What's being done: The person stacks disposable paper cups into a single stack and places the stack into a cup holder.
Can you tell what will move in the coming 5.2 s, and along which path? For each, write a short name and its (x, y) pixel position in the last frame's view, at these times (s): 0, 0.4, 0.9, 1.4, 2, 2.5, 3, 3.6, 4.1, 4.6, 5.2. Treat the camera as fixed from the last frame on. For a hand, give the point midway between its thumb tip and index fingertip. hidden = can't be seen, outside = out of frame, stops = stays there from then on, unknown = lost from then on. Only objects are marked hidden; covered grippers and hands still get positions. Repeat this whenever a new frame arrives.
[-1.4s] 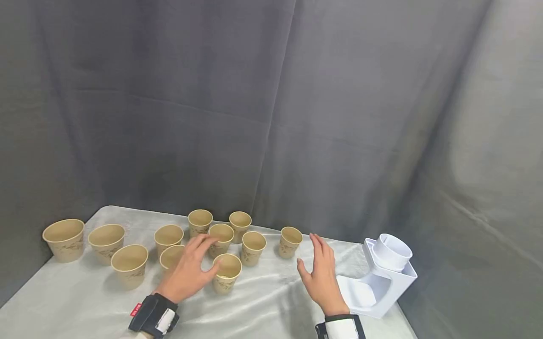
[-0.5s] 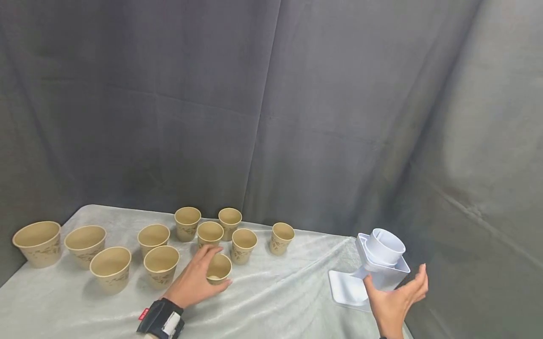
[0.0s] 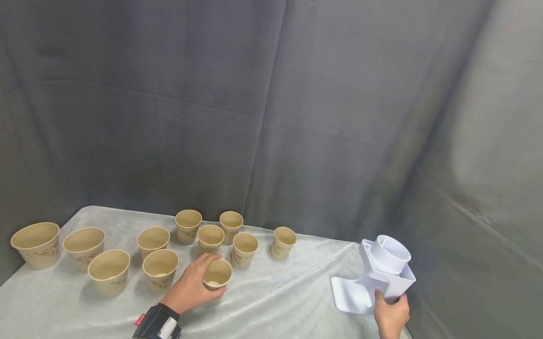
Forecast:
white plastic cup holder: (378, 277) (379, 277) (370, 275) (346, 275) (322, 280) stops
brown paper cup: (217, 276) (218, 275) (221, 274) (229, 281) (228, 297) stops
left hand: (229, 266) (229, 265) (232, 265) (241, 272) (239, 288) (242, 286) (236, 275) (206, 260) (190, 257) (185, 259) (186, 260)
right hand: (383, 284) (381, 284) (372, 280) (351, 278) (330, 282) (333, 281) (330, 294) (243, 280) (222, 282) (223, 288) (223, 290)

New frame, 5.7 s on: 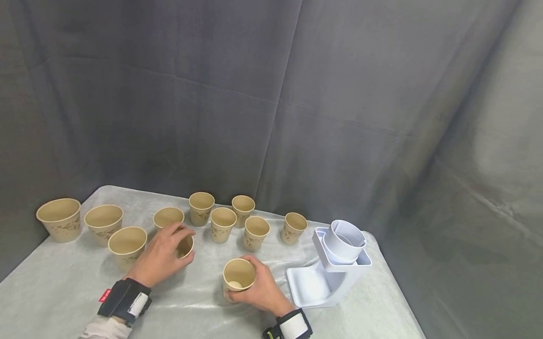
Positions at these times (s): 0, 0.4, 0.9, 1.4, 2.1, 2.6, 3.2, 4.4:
brown paper cup: (238, 279) (238, 279) (238, 280) (237, 288) (239, 291) hidden hidden (239, 283)
brown paper cup: (182, 247) (199, 240) (229, 243) (242, 261) (243, 267) (246, 272) (246, 275) (242, 271)
left hand: (201, 238) (216, 225) (240, 225) (255, 245) (258, 255) (259, 264) (258, 266) (268, 222)

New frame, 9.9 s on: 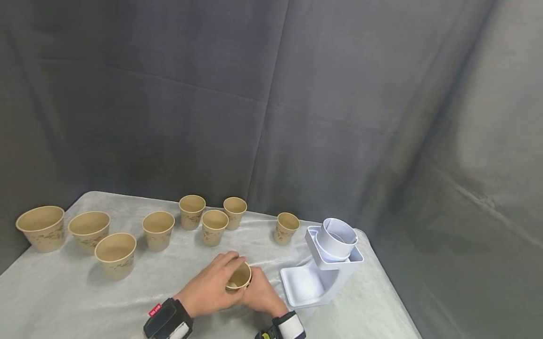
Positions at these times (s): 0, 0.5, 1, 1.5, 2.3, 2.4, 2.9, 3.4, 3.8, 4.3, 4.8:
brown paper cup: (116, 255) (116, 255) (116, 255) (116, 255) (114, 257) (115, 256) (119, 257) (134, 251) (163, 249) (189, 252) (208, 264)
left hand: (248, 268) (225, 246) (168, 233) (148, 235) (143, 235) (142, 234) (147, 231) (157, 226) (185, 226) (205, 229) (224, 243)

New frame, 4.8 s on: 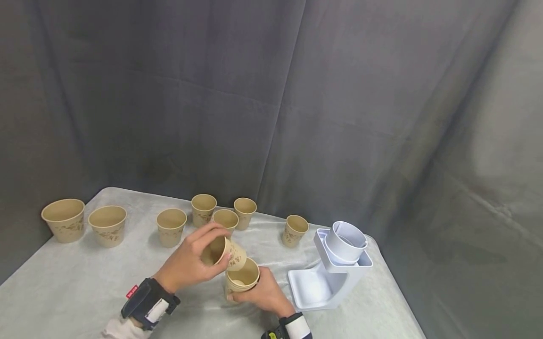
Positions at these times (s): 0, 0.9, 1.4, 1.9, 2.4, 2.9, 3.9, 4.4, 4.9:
brown paper cup: (226, 253) (243, 267) (243, 266) (244, 267) (246, 271) (247, 277) (246, 277) (241, 274) (239, 275)
left hand: (234, 241) (253, 257) (254, 256) (260, 251) (265, 259) (262, 270) (262, 267) (234, 235) (191, 217)

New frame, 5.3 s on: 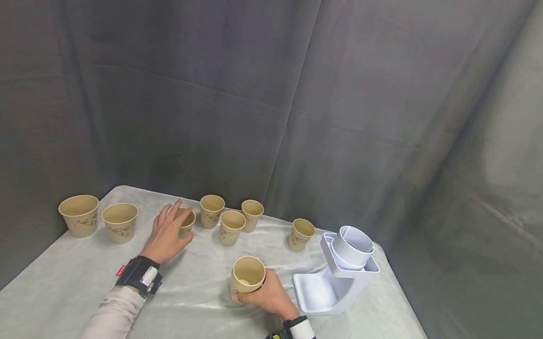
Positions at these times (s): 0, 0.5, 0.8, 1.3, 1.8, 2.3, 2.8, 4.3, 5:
brown paper cup: (186, 222) (184, 222) (184, 224) (176, 225) (177, 221) (185, 218) (194, 215) (228, 243) (238, 256)
left hand: (198, 218) (197, 216) (195, 217) (188, 216) (187, 208) (195, 206) (203, 203) (243, 230) (253, 241)

